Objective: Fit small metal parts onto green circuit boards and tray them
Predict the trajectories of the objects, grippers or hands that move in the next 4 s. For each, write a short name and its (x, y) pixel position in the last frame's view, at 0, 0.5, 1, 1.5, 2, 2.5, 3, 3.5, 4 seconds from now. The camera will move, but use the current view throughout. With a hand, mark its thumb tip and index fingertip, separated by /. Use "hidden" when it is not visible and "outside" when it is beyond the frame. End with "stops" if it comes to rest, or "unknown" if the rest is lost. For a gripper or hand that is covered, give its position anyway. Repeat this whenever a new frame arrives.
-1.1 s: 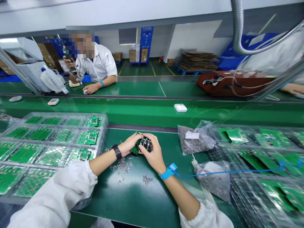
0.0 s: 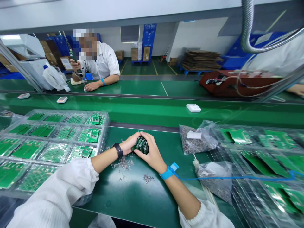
left hand: (144, 132)/(145, 136) (144, 132)/(143, 136) (141, 130)/(144, 138) (137, 129)/(141, 133) (146, 132)/(150, 138) (147, 135)/(149, 139) (145, 136)/(147, 140) (144, 134)/(145, 140) (143, 132)/(145, 137)
right hand: (136, 149)/(139, 133) (138, 149)/(138, 135) (134, 151)/(135, 135) (134, 150)/(137, 134) (137, 146)/(143, 131) (137, 146)/(142, 131) (137, 146)/(141, 133) (140, 143)/(145, 131) (141, 144)/(145, 132)

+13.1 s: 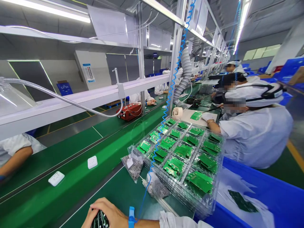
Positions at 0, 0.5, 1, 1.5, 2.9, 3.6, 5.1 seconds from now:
stack of green circuit boards: (100, 220) (99, 217) (97, 218) (98, 220) (99, 208) (101, 212) (98, 217)
right hand: outside/(89, 205) outside/(91, 199) outside/(92, 197) outside/(90, 205) (92, 216)/(93, 196) (92, 224)/(94, 202) outside/(89, 208)

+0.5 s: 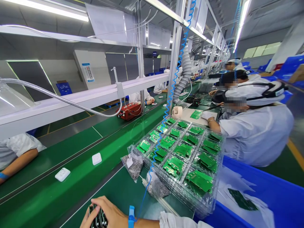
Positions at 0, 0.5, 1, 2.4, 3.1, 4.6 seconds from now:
stack of green circuit boards: (98, 217) (97, 218) (98, 220) (99, 208) (100, 212) (98, 218)
right hand: outside/(90, 199) outside/(91, 197) outside/(90, 205) (92, 217)/(92, 196) (92, 224)/(93, 202) outside/(89, 208)

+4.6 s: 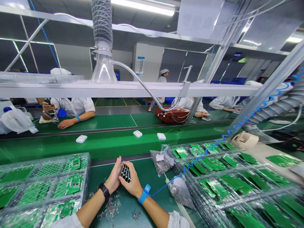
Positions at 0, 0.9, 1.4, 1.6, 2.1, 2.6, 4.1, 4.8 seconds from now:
stack of green circuit boards: (125, 173) (125, 174) (126, 174) (129, 173) (128, 171) (128, 173) (92, 171) (92, 168)
left hand: (118, 158)/(122, 156) (116, 158)/(120, 156) (118, 157)/(122, 155) (119, 158)/(124, 155) (123, 160)/(130, 160) (121, 159)/(126, 157) (106, 151)/(109, 147) (106, 151)/(109, 148)
right hand: (121, 177)/(123, 163) (120, 177)/(124, 162) (121, 176)/(124, 161) (122, 174)/(127, 160) (122, 174)/(126, 160) (122, 176)/(125, 161) (91, 183)/(90, 161) (92, 184)/(92, 159)

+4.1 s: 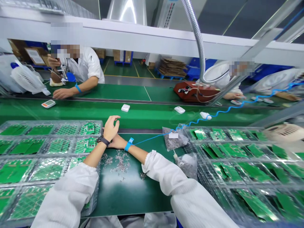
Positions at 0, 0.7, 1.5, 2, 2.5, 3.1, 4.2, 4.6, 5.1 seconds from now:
single green circuit board: hidden hidden (122, 128) (128, 129) (126, 132) (131, 140) stops
left hand: (118, 120)/(121, 117) (118, 120)/(121, 118) (119, 121)/(122, 120) (129, 129)/(130, 127) (129, 133)/(128, 132) (137, 144)/(132, 140) (136, 144)/(131, 136) (135, 141)/(131, 134) (139, 143)/(134, 135)
right hand: (104, 146)/(102, 128) (105, 147)/(104, 126) (120, 132)/(120, 122) (126, 138)/(123, 131) (129, 149)/(130, 150) (137, 143)/(134, 144) (136, 143)/(134, 144) (136, 143)/(135, 144) (137, 142)/(137, 144)

